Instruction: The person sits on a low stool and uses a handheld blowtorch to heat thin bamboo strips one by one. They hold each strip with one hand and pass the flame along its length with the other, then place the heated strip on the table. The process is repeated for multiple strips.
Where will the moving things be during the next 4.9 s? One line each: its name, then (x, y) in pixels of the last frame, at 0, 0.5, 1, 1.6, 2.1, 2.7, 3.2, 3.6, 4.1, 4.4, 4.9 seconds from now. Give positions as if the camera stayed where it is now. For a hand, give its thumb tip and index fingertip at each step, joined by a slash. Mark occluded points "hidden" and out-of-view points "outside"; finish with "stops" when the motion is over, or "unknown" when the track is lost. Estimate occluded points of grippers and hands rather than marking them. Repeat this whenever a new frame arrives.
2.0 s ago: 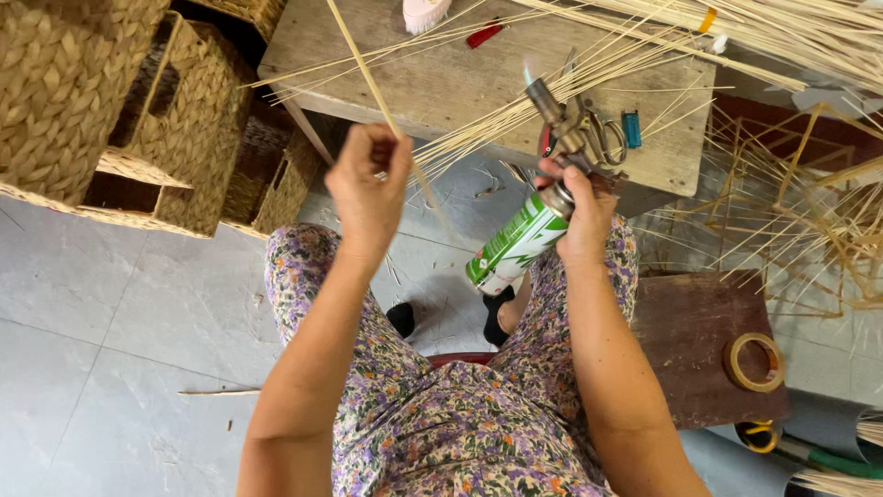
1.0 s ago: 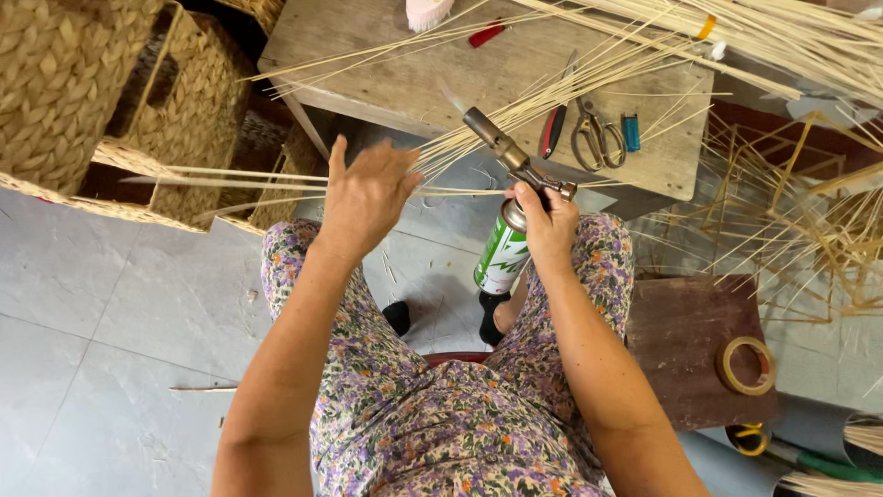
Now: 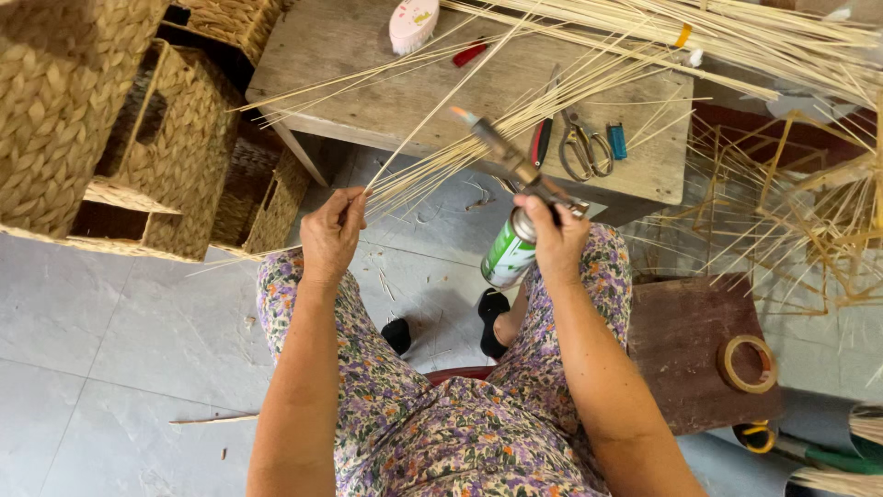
blowtorch with green gas canister: (526, 224) (554, 215) (554, 220) (549, 215) (541, 217) (559, 212) (541, 228) (554, 215) (511, 241) (559, 212) (542, 225)
small bunch of thin bamboo strips: (384, 167) (386, 180) (389, 178) (384, 175) (383, 181) (385, 184) (383, 176) (377, 174) (383, 173) (381, 169) (401, 154)
left hand: (363, 197)/(364, 192) (368, 203)/(370, 200) (365, 202)/(364, 199) (365, 196)/(364, 195) (364, 199)/(363, 195) (364, 201)/(362, 198) (362, 197)/(359, 195) (358, 195)/(357, 191) (367, 191)/(365, 187) (360, 191)/(360, 183) (382, 167)/(382, 161)
right hand: (533, 201)/(530, 189) (572, 188)/(568, 180) (572, 191)/(566, 185) (569, 185)/(560, 184) (554, 189)/(548, 185) (582, 184)/(574, 180) (549, 200)/(545, 190) (570, 187)/(564, 182) (503, 222)/(500, 209) (580, 186)/(575, 179) (557, 198)/(555, 188)

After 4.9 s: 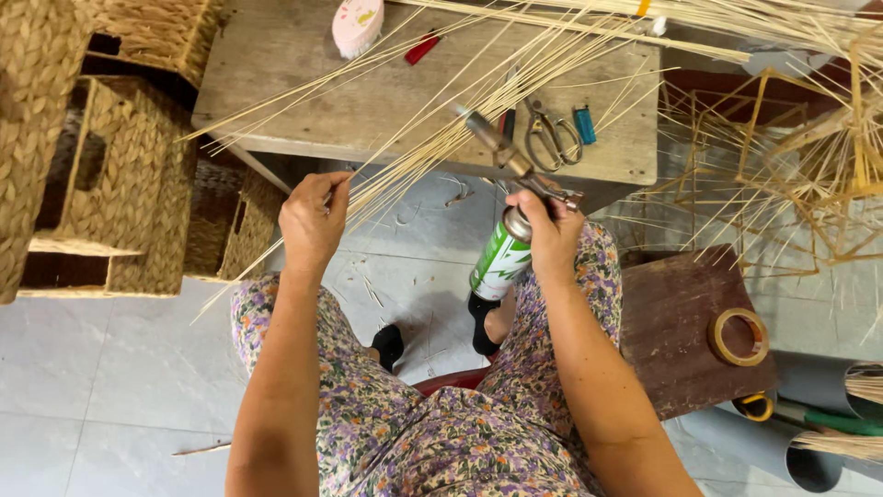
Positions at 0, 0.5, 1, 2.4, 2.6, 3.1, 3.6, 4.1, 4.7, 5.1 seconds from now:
blowtorch with green gas canister: (517, 222) (558, 208) (538, 210) (469, 227) (469, 227) (470, 227) (476, 226) (509, 199) (508, 204) (514, 199)
small bunch of thin bamboo strips: (363, 166) (395, 122) hidden hidden hidden hidden hidden hidden hidden hidden
small bunch of thin bamboo strips: (335, 76) (335, 76) (335, 76) (335, 76) (335, 76) (335, 76) (335, 76) (335, 76) (327, 89) (334, 94)
left hand: (344, 182)/(343, 176) (385, 131)/(389, 119) (477, 189)/(486, 147) (485, 277)/(460, 194) (485, 277)/(461, 194) (485, 277)/(461, 194) (485, 278)/(461, 195) (441, 196)/(427, 147) (337, 101)/(320, 82) (327, 107)/(310, 88)
right hand: (529, 193)/(526, 183) (589, 182)/(578, 181) (553, 185)/(561, 169) (492, 238)/(503, 210) (492, 237)/(504, 211) (492, 238)/(506, 213) (476, 249)/(496, 188) (493, 203)/(501, 180) (499, 208)/(510, 188) (502, 203)/(512, 182)

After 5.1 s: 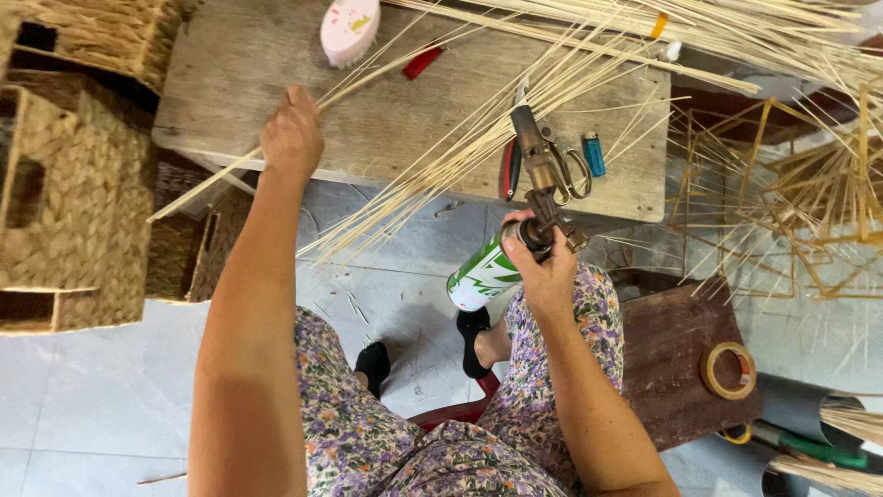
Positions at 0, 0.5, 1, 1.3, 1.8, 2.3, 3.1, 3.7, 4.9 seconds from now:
blowtorch with green gas canister: (520, 239) (530, 247) (535, 208) (522, 176) (532, 154) (515, 214) (506, 286) (510, 286) (532, 259)
small bunch of thin bamboo strips: (320, 102) (330, 203) (366, 176) (371, 163) (368, 164) (366, 182) (340, 239) (352, 245) (346, 250)
left hand: (312, 116)/(293, 94) (313, 219)/(311, 215) (362, 186)/(361, 176) (370, 163)/(367, 153) (368, 162)/(368, 148) (363, 183)/(359, 171) (320, 252)/(323, 239) (330, 254)/(337, 247) (327, 258)/(333, 249)
right hand: (508, 243)/(519, 221) (520, 248)/(531, 224) (528, 204)/(533, 185) (511, 174)/(514, 150) (512, 121)/(514, 100) (507, 214)/(503, 193) (493, 296)/(501, 255) (499, 296)/(506, 256) (526, 266)/(532, 229)

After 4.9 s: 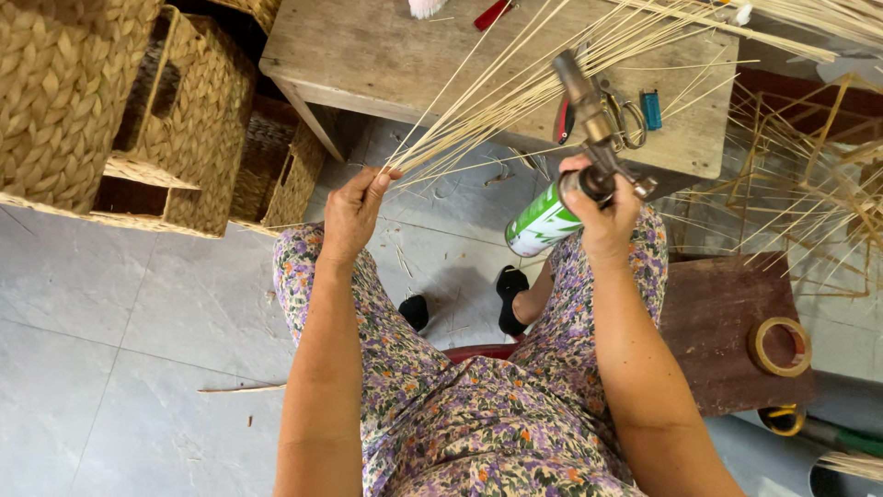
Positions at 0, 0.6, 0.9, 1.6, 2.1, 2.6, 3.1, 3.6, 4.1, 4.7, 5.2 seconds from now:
blowtorch with green gas canister: (577, 191) (555, 207) (559, 203) (593, 189) (544, 208) (566, 197) (546, 216) (561, 202) (532, 216) (531, 218) (607, 177)
small bunch of thin bamboo strips: (407, 156) (410, 156) (414, 156) (423, 145) (410, 152) (412, 158) (414, 161) (390, 143) (391, 145) (398, 149) (407, 157)
left hand: (387, 175)/(392, 171) (392, 172)/(398, 171) (397, 172)/(403, 173) (407, 166)/(413, 166) (392, 170)/(401, 174) (391, 175)/(396, 178) (396, 176)/(400, 178) (381, 162)/(389, 169) (378, 166)/(387, 173) (383, 170)/(393, 177) (389, 179)/(398, 185)
right hand: (570, 195)/(580, 163) (547, 214)/(549, 181) (552, 208)/(557, 179) (592, 189)/(600, 162) (534, 214)/(541, 183) (558, 202)/(567, 174) (536, 225)/(539, 191) (556, 207)/(564, 176) (518, 224)/(521, 196) (519, 227)/(520, 196) (608, 169)/(620, 145)

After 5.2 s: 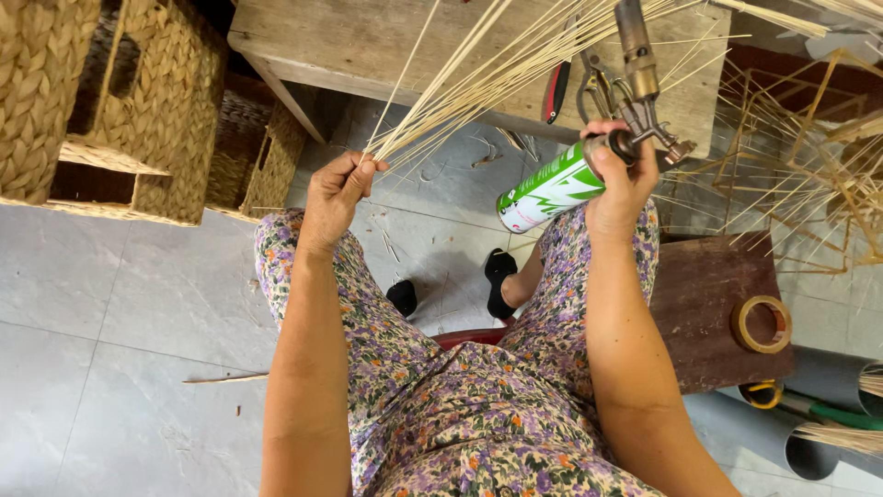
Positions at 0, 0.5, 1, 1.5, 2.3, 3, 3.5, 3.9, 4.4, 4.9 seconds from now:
blowtorch with green gas canister: (597, 159) (554, 190) (564, 176) (542, 184) (575, 170) (528, 187) (537, 167) (536, 170) (543, 169) (552, 181)
small bunch of thin bamboo strips: (392, 139) (391, 139) (399, 140) (403, 140) (368, 93) (381, 70) (295, 103) (295, 121) (380, 234) (373, 157)
left hand: (373, 163)/(383, 169) (373, 161)/(384, 166) (382, 162)/(392, 158) (389, 164)/(399, 158) (358, 131)/(376, 128) (463, 127)/(471, 123) (463, 141)/(472, 132) (480, 228)/(484, 199) (443, 206)/(445, 188) (374, 159)/(375, 158)
right hand: (599, 151)/(611, 126) (543, 202)/(540, 170) (565, 184)/(567, 151) (535, 192)/(541, 158) (583, 168)/(582, 139) (536, 181)/(515, 164) (540, 163)/(533, 148) (532, 166)/(532, 151) (538, 165)/(541, 146) (546, 184)/(547, 159)

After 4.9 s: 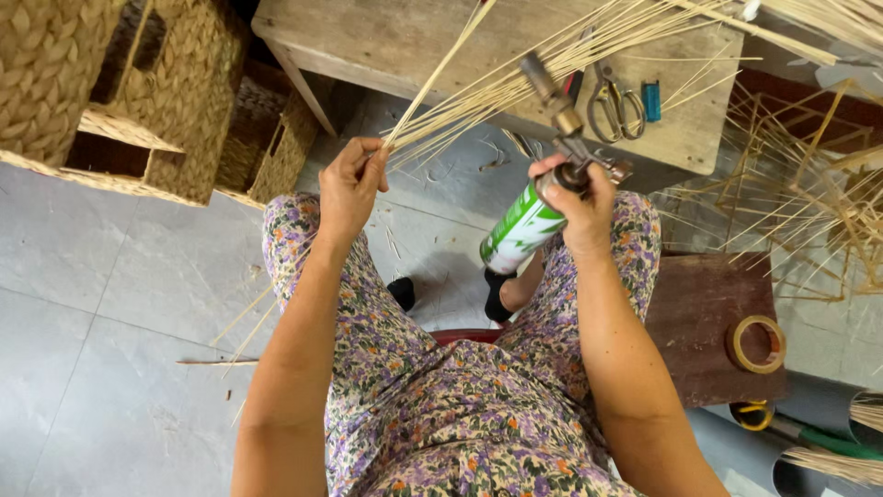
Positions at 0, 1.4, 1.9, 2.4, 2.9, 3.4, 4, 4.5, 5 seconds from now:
blowtorch with green gas canister: (556, 185) (576, 179) (575, 176) (547, 200) (587, 170) (526, 211) (530, 207) (537, 199) (543, 186)
small bunch of thin bamboo strips: (382, 149) (385, 171) (386, 177) (379, 168) (384, 175) stops
left hand: (383, 151)/(384, 150) (389, 171)/(393, 171) (392, 176)/(394, 171) (385, 168)/(391, 170) (392, 175)/(396, 176) (387, 171)/(396, 168) stops
right hand: (551, 188)/(553, 164) (571, 181)/(577, 154) (570, 179)/(578, 148) (535, 207)/(534, 179) (586, 169)/(595, 142) (515, 222)/(513, 193) (515, 217)/(513, 186) (524, 204)/(522, 178) (538, 193)/(540, 166)

